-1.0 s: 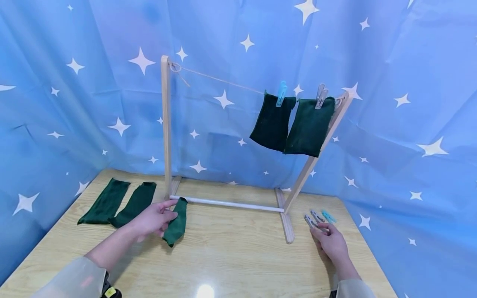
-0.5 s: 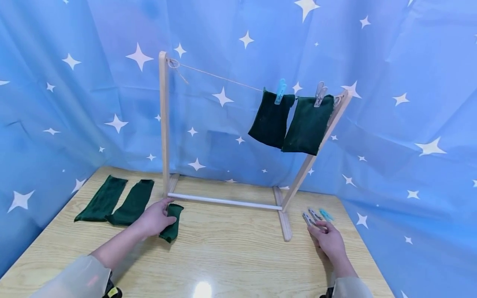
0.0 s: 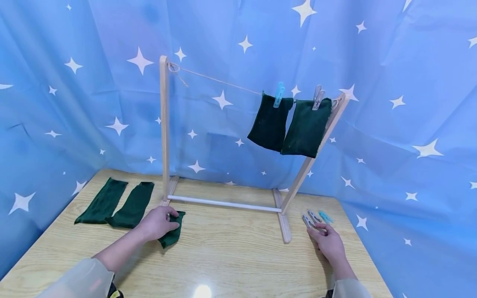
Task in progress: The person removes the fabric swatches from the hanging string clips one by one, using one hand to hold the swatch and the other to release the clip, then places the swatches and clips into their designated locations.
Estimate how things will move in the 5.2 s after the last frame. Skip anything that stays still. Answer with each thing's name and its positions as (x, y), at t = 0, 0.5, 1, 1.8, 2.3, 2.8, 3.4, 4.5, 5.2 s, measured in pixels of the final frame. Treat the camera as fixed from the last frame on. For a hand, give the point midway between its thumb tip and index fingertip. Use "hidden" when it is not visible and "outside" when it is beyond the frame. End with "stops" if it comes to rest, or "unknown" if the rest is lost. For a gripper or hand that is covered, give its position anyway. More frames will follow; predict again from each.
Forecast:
turquoise clothespin: (279, 95) (279, 95) (279, 95) (279, 95) (279, 95) (279, 95) (279, 95) (279, 95) (275, 104)
left hand: (184, 222) (183, 229) (177, 235) (177, 231) (179, 226) (199, 207) (238, 167) (277, 112) (273, 118)
right hand: (319, 228) (318, 229) (319, 229) (319, 229) (319, 229) (328, 217) (316, 173) (291, 90) (283, 90)

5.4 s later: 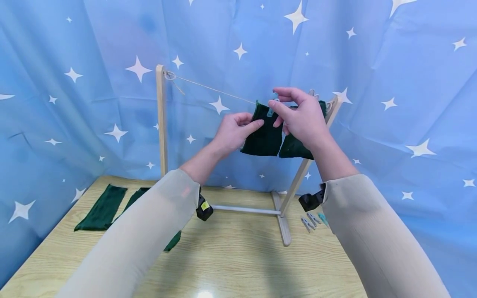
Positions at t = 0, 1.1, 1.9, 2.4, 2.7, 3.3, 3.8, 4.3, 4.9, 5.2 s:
dark green fabric swatch: (264, 132) (259, 134) (224, 170) (210, 202) (208, 215) (204, 230) (205, 238) (202, 239) (205, 237) (204, 235)
turquoise clothespin: (271, 108) (279, 104) (304, 165) (317, 218) (329, 237) stops
left hand: (269, 122) (264, 118) (227, 148) (212, 181) (211, 193) (211, 207) (214, 214) (203, 215) (212, 243) (212, 252)
right hand: (277, 95) (291, 102) (317, 162) (327, 216) (339, 234) (341, 240) stops

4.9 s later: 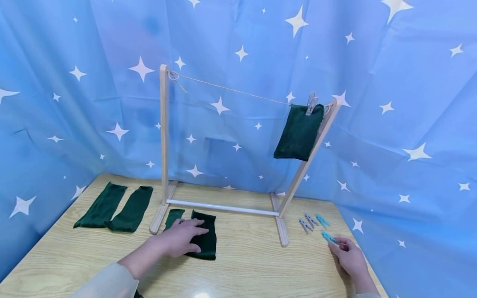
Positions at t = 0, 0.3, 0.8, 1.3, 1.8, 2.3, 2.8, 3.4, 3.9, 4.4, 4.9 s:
dark green fabric swatch: (203, 236) (204, 234) (204, 231) (204, 232) (205, 230) (202, 237) (203, 237) (203, 237) (204, 238) (209, 244) (209, 244)
left hand: (210, 242) (211, 251) (210, 245) (208, 249) (204, 247) (213, 242) (211, 245) (211, 244) (213, 242) (235, 212) (268, 181)
right hand: (338, 241) (338, 241) (338, 241) (337, 241) (337, 241) (338, 242) (337, 241) (338, 240) (346, 236) (344, 203) (344, 152)

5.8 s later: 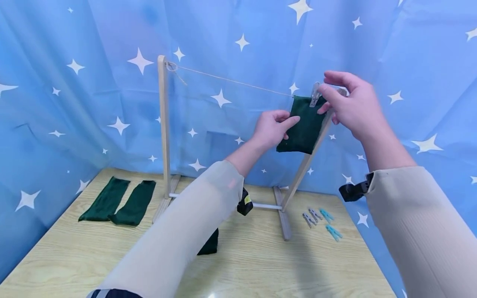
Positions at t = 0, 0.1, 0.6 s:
right hand: (328, 79) (324, 79) (322, 88)

